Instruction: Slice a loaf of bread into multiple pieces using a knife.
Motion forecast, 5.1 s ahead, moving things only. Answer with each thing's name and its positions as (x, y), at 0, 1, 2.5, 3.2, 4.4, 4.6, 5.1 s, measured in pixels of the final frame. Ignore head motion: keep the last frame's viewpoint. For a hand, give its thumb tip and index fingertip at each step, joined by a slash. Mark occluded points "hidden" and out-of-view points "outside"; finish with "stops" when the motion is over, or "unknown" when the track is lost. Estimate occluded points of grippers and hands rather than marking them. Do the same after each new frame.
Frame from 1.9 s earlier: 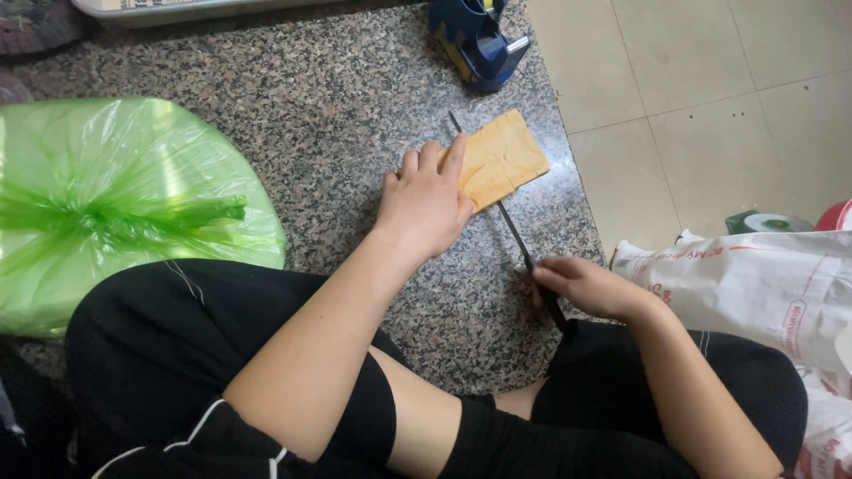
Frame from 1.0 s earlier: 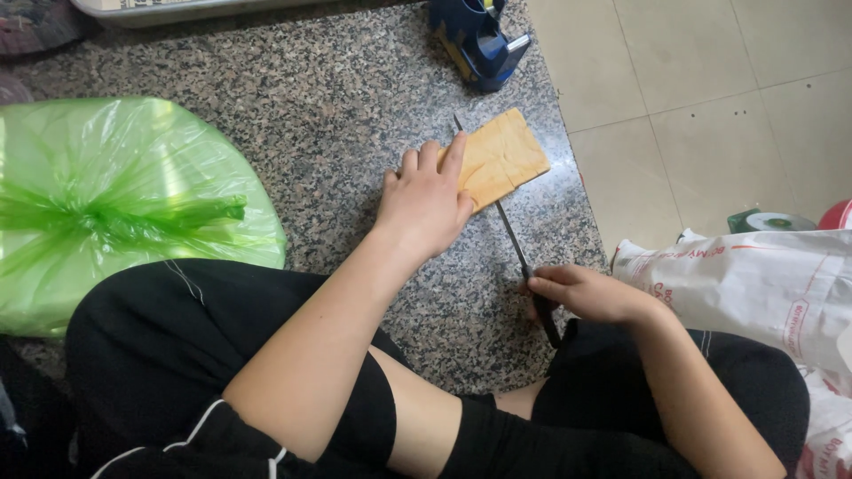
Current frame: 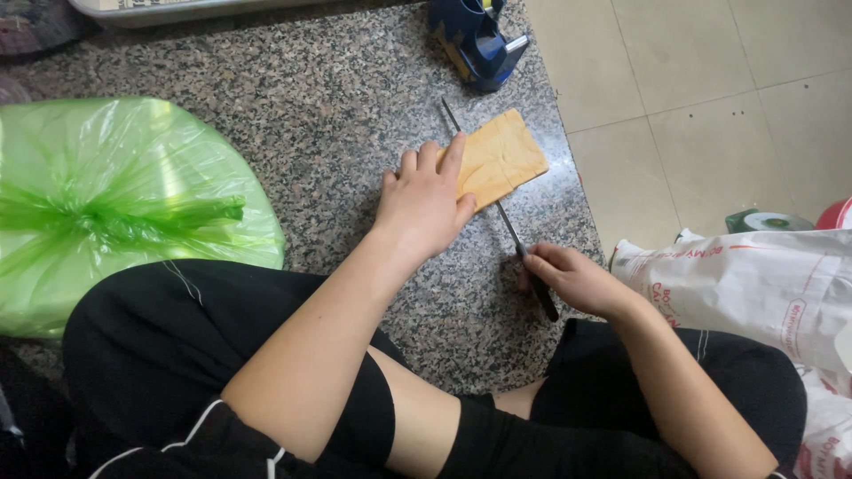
long bread knife with black handle: (505, 216) (522, 240) (521, 216) (511, 235) (501, 222) stops
left hand: (470, 198)/(455, 137) (467, 220)/(446, 138) (477, 220)/(452, 136) (465, 219)/(450, 131) (468, 212)/(451, 130) stops
right hand: (525, 261)/(517, 266) (556, 298)/(559, 325) (560, 302)/(553, 272) (532, 305)/(534, 282) (524, 274)/(524, 257) (517, 270)/(518, 252) (523, 276)/(524, 258)

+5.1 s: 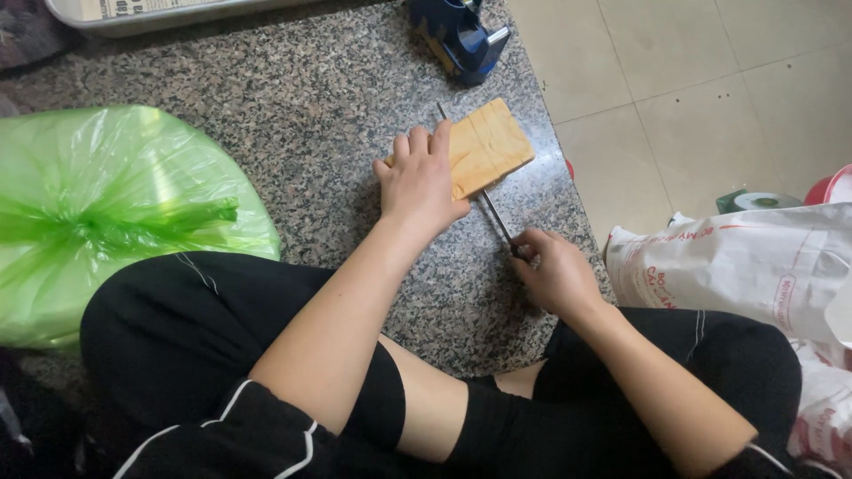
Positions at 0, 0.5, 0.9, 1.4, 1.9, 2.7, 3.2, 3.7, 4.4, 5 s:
long bread knife with black handle: (493, 210) (488, 202) (504, 152) (574, 129) (499, 190) (511, 214) (509, 209) (487, 179) (462, 140) (499, 209)
left hand: (462, 202)/(442, 124) (462, 203)/(443, 124) (464, 204)/(442, 122) (479, 198)/(444, 123) (480, 197)/(443, 124) (476, 195)/(444, 122) stops
right hand: (519, 264)/(518, 246) (512, 252)/(512, 233) (534, 226)/(535, 204) (570, 230)/(581, 202) (534, 264)/(529, 230) (549, 292)/(546, 259) (548, 288)/(544, 254) (524, 252)/(520, 221) (496, 210)/(504, 197) (534, 293)/(546, 283)

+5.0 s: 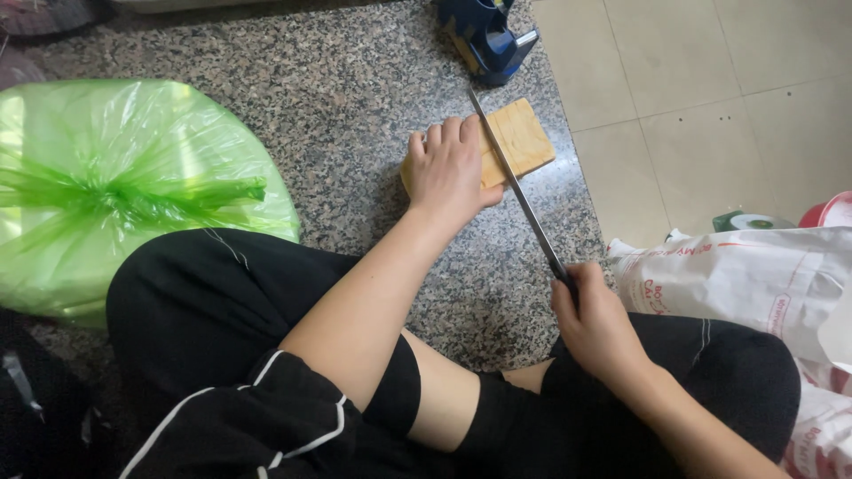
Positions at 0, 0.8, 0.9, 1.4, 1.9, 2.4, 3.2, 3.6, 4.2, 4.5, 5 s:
long bread knife with black handle: (524, 205) (527, 209) (531, 214) (492, 136) (527, 210) (499, 155) (551, 137) (601, 227) (525, 195) (496, 157) (518, 216)
right hand: (554, 289)/(566, 280) (558, 292)/(570, 282) (562, 297)/(573, 288) (522, 214)/(530, 211) (557, 286)/(568, 277) (529, 231)/(533, 227) (551, 187)/(560, 180) (626, 275)/(615, 275) (546, 277)/(563, 254) (507, 210)/(519, 192) (544, 314)/(558, 301)

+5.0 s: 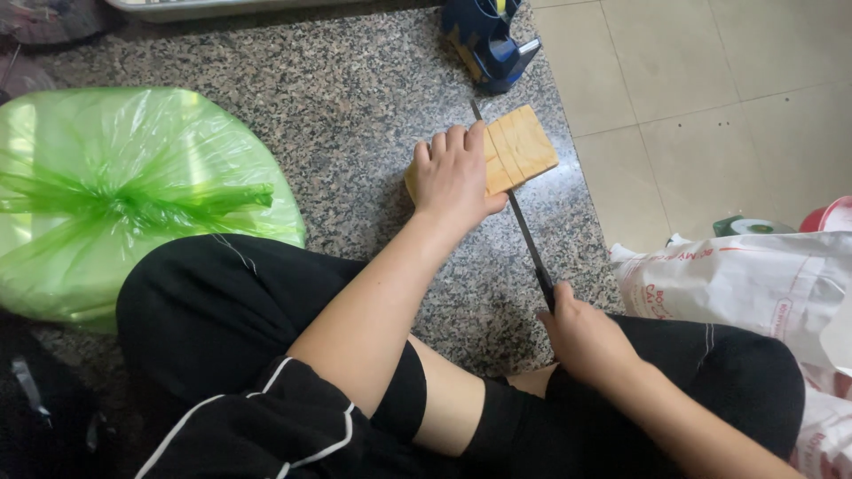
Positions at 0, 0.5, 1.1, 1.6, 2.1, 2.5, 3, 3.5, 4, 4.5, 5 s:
long bread knife with black handle: (520, 221) (503, 184) (509, 174) (539, 188) (549, 229) (531, 183) (529, 191) (524, 219) (517, 232) (514, 193) (525, 177)
left hand: (499, 197)/(473, 123) (497, 205)/(476, 129) (499, 210)/(480, 133) (513, 203)/(486, 129) (518, 200)/(487, 128) (516, 204)/(489, 130) (514, 209)/(494, 133) (514, 211)/(496, 134) stops
right hand: (548, 318)/(562, 305) (535, 288)/(549, 287) (538, 240)/(539, 230) (570, 250)/(573, 259) (595, 297)/(595, 302) (561, 231)/(552, 240) (552, 247)/(549, 254) (553, 287)/(549, 293) (553, 313)/(554, 321) (538, 268)/(539, 268) (549, 246)/(546, 247)

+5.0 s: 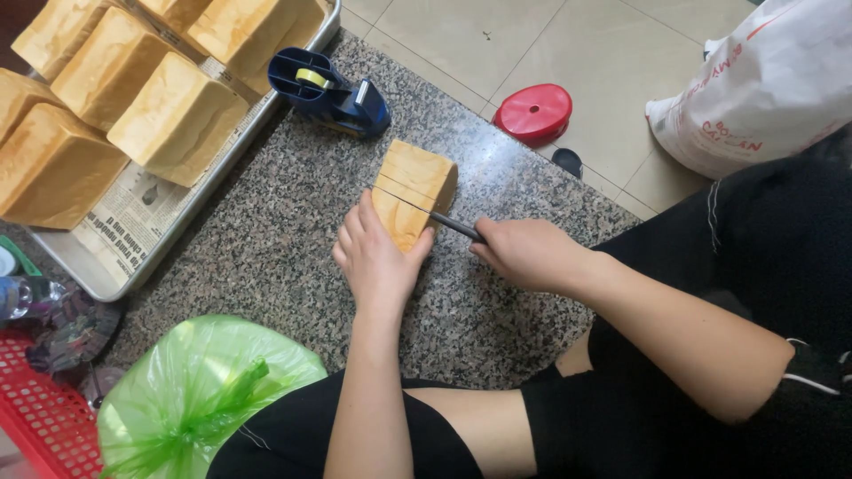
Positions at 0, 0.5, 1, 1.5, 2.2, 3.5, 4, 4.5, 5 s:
long bread knife with black handle: (417, 208) (436, 218) (459, 232) (455, 227) (467, 234) (457, 228) (426, 211) (429, 212) (459, 226)
right hand: (481, 247)/(490, 240) (507, 261)/(524, 263) (546, 287)/(568, 293) (550, 284)/(566, 283) (557, 287)/(575, 294) (540, 278)/(555, 278) (488, 246)/(494, 247) (489, 252)/(499, 247) (542, 274)/(572, 287)

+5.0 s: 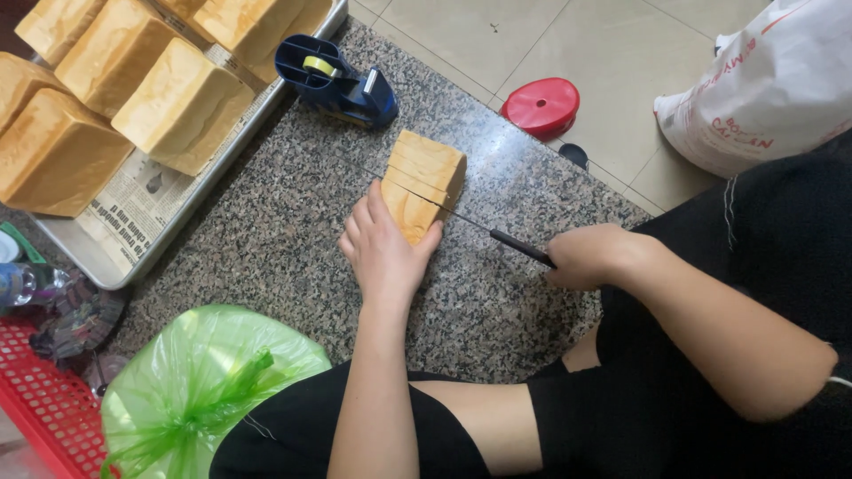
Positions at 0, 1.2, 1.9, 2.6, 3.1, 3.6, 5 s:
long bread knife with black handle: (466, 220) (436, 205) (444, 213) (452, 216) (464, 227) (443, 215) (479, 230)
right hand: (549, 270)/(580, 283) (487, 231)/(486, 243) (489, 242)/(502, 266) (502, 245)/(510, 263) (509, 257)/(523, 278) (487, 242)/(501, 259) (524, 254)/(550, 283)

